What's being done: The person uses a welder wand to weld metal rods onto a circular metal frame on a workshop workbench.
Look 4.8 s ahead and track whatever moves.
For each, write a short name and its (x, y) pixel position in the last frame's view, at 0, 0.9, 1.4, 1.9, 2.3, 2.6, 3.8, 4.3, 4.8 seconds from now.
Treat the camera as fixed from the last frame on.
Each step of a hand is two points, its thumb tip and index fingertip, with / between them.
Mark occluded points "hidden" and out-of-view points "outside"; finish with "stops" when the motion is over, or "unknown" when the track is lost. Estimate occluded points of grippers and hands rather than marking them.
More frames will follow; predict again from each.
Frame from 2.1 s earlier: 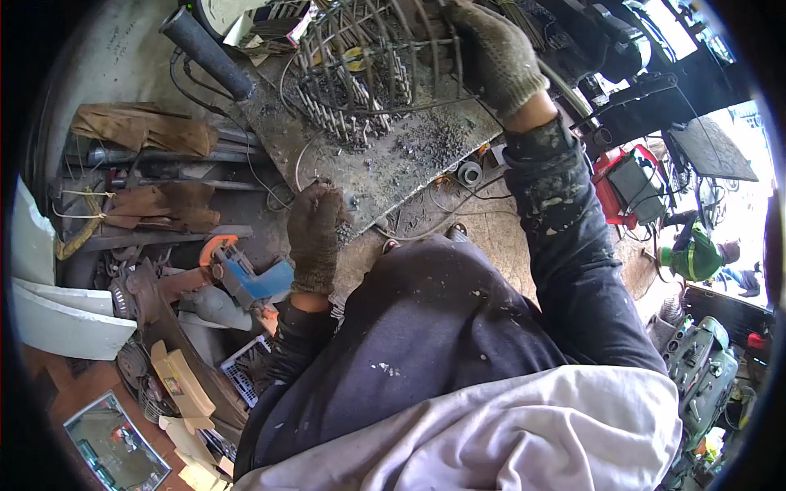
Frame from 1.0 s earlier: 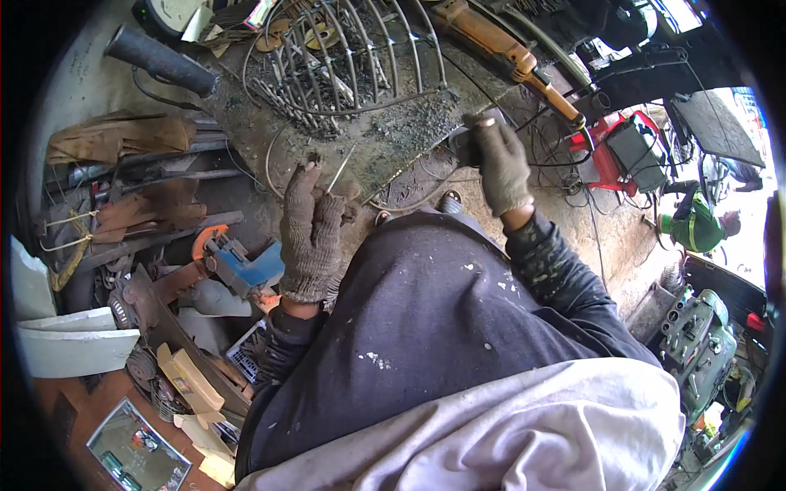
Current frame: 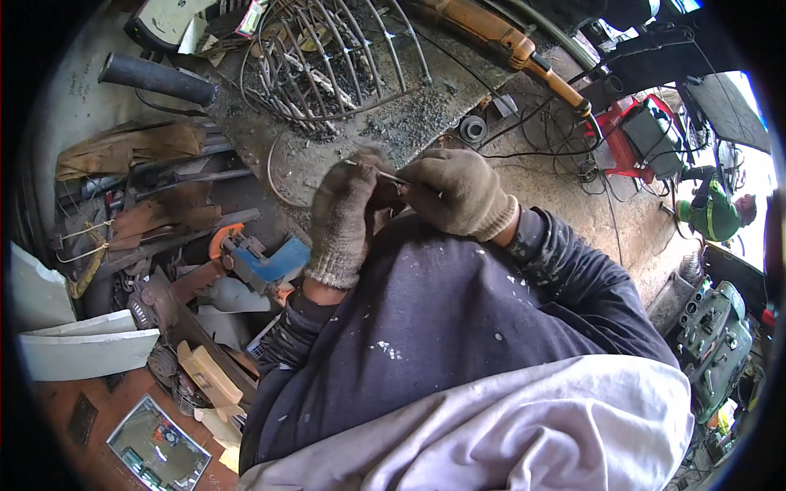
round wire cage frame: (336, 56) (322, 51) (336, 62) (347, 69) stops
short thin metal rod: (383, 174) (336, 176) (348, 171) (403, 182) (429, 170) (420, 171) (365, 159) stops
welder wand with electrode: hidden hidden hidden hidden (679, 53) (654, 46) (689, 202) (581, 281) (562, 248)
left hand: (370, 173)/(377, 164) (335, 199)/(345, 187) (347, 191)/(352, 178) (388, 214)/(394, 201) (420, 195)/(416, 195) (417, 189)/(416, 195) (359, 191)/(351, 184) (355, 187)/(351, 174) (356, 180)/(348, 167)
right hand: (412, 194)/(404, 178) outside (409, 19)/(408, 14) (442, 159)/(437, 152) (476, 158)/(473, 148) (625, 57)/(637, 70) (663, 209)/(674, 194) (545, 291)/(568, 264) (550, 268)/(563, 246)

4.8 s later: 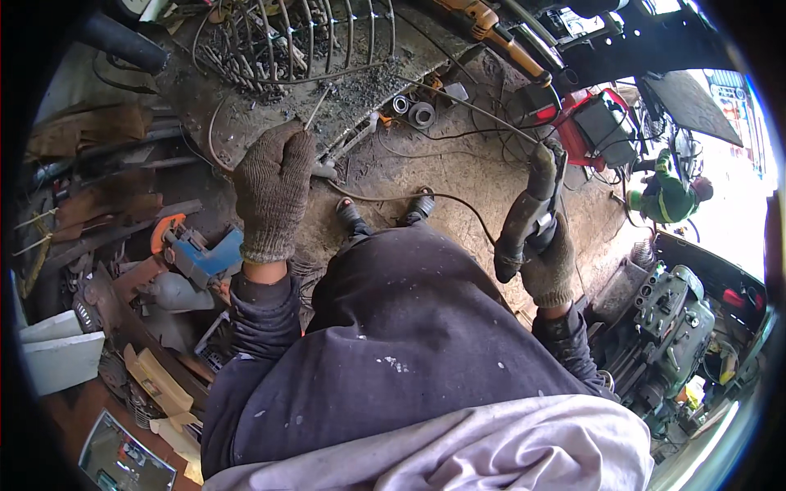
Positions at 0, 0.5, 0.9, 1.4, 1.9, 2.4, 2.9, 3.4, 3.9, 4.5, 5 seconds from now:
welder wand with electrode: (528, 211) (529, 198) (521, 192) (531, 186) (534, 190) (554, 187) (528, 186) (552, 200) (565, 251) (533, 230) (525, 222)
right hand: (514, 237)/(525, 215) (515, 227)/(526, 201) (514, 226)/(527, 199) (523, 224)/(534, 196) (521, 226)/(530, 201) (526, 223)/(524, 199) (515, 223)/(525, 198) (523, 226)/(534, 199) (520, 252)/(539, 220) (493, 242)/(508, 214) (491, 236)/(503, 202)

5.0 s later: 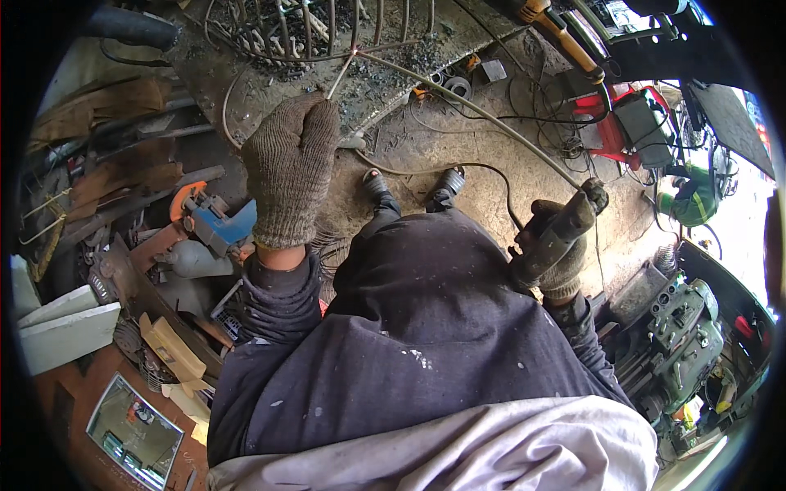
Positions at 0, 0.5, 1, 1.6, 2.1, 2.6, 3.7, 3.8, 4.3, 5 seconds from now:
welder wand with electrode: (559, 233) (556, 230) (574, 232) (562, 227) (560, 225) (559, 222) (574, 237) (567, 228) (553, 220) (549, 218)
left hand: (328, 111)/(318, 99) (319, 115)/(309, 105) (320, 117)/(317, 120) (328, 105)/(318, 94) (329, 108)/(318, 98) (328, 109)/(318, 101) (320, 152)/(312, 144) (319, 115)/(310, 110) (328, 104)/(316, 95) (326, 109)/(314, 100)
right hand: (520, 238)/(537, 201) (515, 234)/(534, 199) (527, 233)/(536, 207) (523, 232)/(533, 204) (517, 234)/(534, 204) (516, 232)/(534, 199) (534, 225)/(536, 197) (525, 228)/(533, 198) (513, 229)/(527, 198) (516, 222)/(525, 197)

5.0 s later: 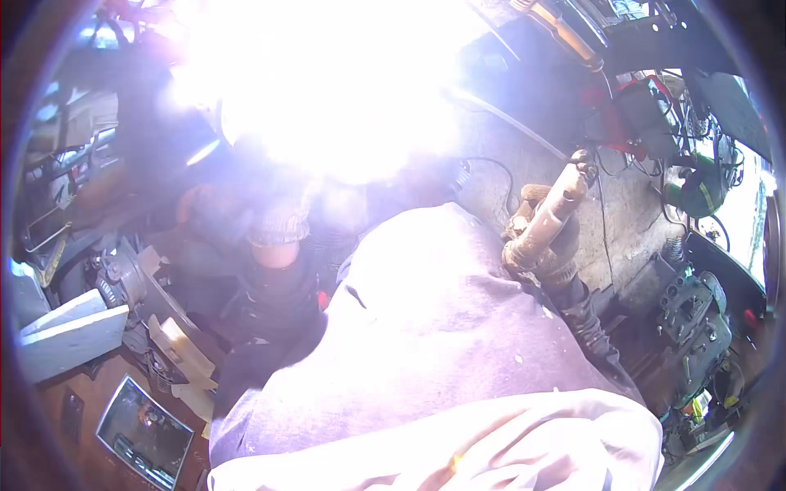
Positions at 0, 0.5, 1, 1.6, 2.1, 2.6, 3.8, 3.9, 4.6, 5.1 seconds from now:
welder wand with electrode: (550, 212) (565, 216) (553, 208) (551, 208) (552, 205) (550, 210) (529, 224) (524, 228) (559, 213) (543, 216)

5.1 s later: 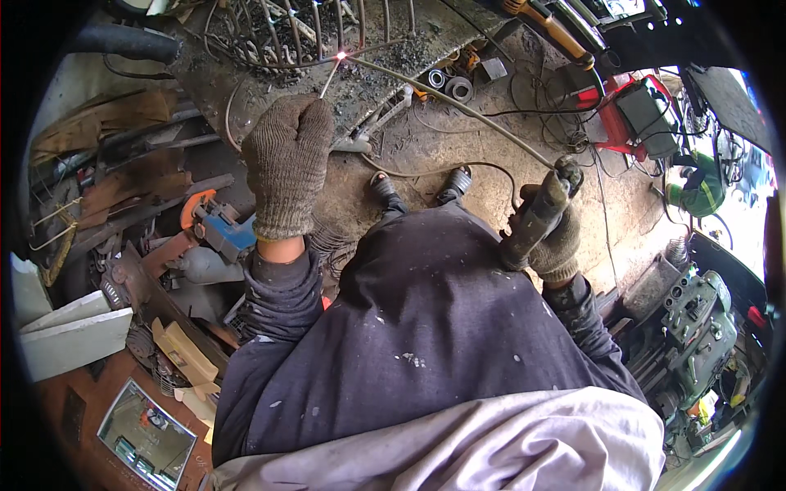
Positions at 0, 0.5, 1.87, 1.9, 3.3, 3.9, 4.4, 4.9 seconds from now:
short thin metal rod: (330, 79) (331, 79) (326, 83) (326, 82) hidden (310, 111) (312, 103) (290, 109)
welder wand with electrode: (540, 214) (533, 213) (556, 213) (555, 214) (536, 202) (546, 213) stops
left hand: (321, 111)/(313, 104) (321, 110)/(315, 107) (309, 109)/(306, 107) (311, 110)/(307, 107) (313, 121)/(310, 110) (305, 130)/(301, 124) (303, 131)/(298, 118) (286, 137)/(282, 128)

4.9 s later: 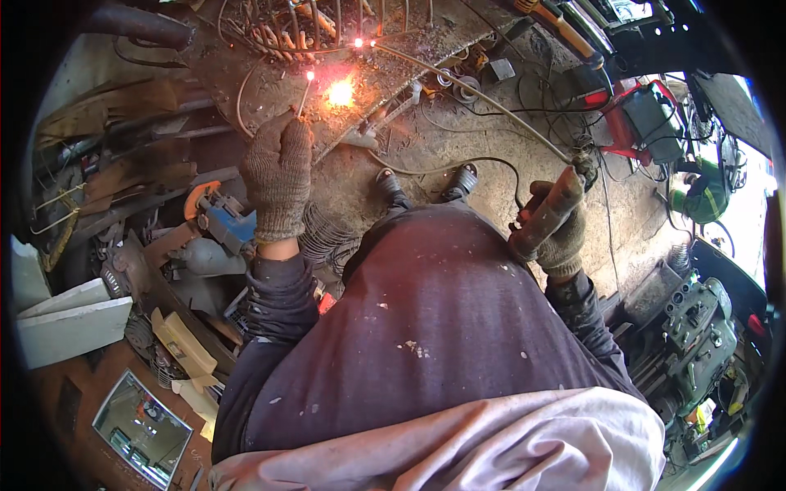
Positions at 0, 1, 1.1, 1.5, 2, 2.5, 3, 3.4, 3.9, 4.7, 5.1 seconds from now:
short thin metal rod: (305, 97) (348, 67) (349, 66) (348, 64) (349, 65) (348, 66) (348, 69) (347, 72) (332, 80) (297, 94) (319, 110)
welder wand with electrode: (553, 209) (551, 211) (551, 211) (547, 207) (544, 205) (541, 204) (544, 199) (548, 211) (557, 212) (532, 231) (528, 220)
left hand: (299, 124)/(295, 116) (343, 96)/(331, 86) (343, 94)/(332, 84) (341, 93)/(333, 86) (341, 93)/(334, 85) (341, 94)/(331, 86) (343, 93)/(332, 85) (344, 97)/(336, 92) (326, 107)/(315, 98) (294, 120)/(288, 110) (304, 132)/(297, 122)
right hand: (519, 216)/(534, 185) (520, 212)/(537, 183) (520, 212)/(537, 181) (517, 211)/(534, 181) (514, 208)/(531, 178) (512, 208)/(529, 178) (514, 209)/(527, 179) (520, 206)/(531, 175) (519, 216)/(535, 182) (506, 235)/(523, 211) (508, 231)/(522, 208)

